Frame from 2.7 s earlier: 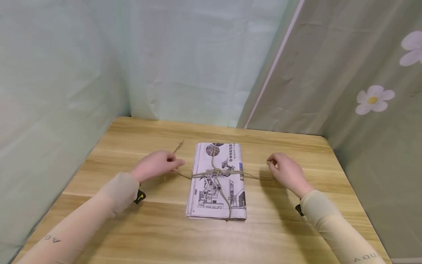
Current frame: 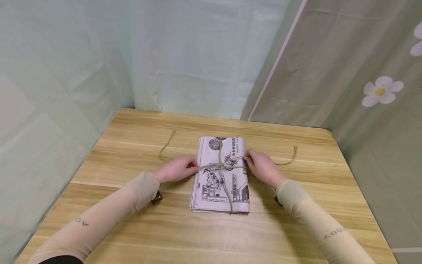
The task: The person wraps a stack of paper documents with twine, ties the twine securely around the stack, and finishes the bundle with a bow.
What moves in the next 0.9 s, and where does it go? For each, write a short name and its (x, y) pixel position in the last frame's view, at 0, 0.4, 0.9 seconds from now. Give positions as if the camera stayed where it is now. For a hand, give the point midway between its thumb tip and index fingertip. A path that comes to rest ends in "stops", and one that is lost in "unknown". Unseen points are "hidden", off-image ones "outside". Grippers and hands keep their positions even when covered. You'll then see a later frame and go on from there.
left hand: (191, 171) (200, 174) (204, 168)
right hand: (238, 158) (229, 161) (226, 162)

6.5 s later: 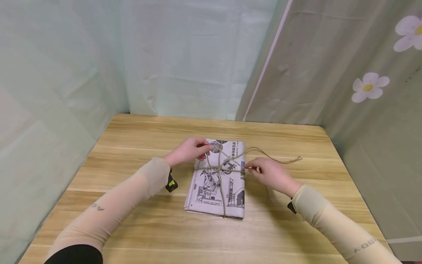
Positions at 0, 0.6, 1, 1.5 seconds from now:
right hand: (240, 169) (234, 179) (238, 176) (244, 170)

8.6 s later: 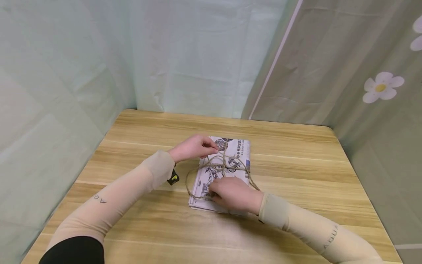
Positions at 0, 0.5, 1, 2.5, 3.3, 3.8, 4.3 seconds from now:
left hand: (211, 152) (205, 154) (204, 156) (203, 157) (207, 158) (205, 159) (207, 164)
right hand: (207, 198) (227, 171) (258, 152) (244, 172) (248, 189) (234, 187) (227, 160)

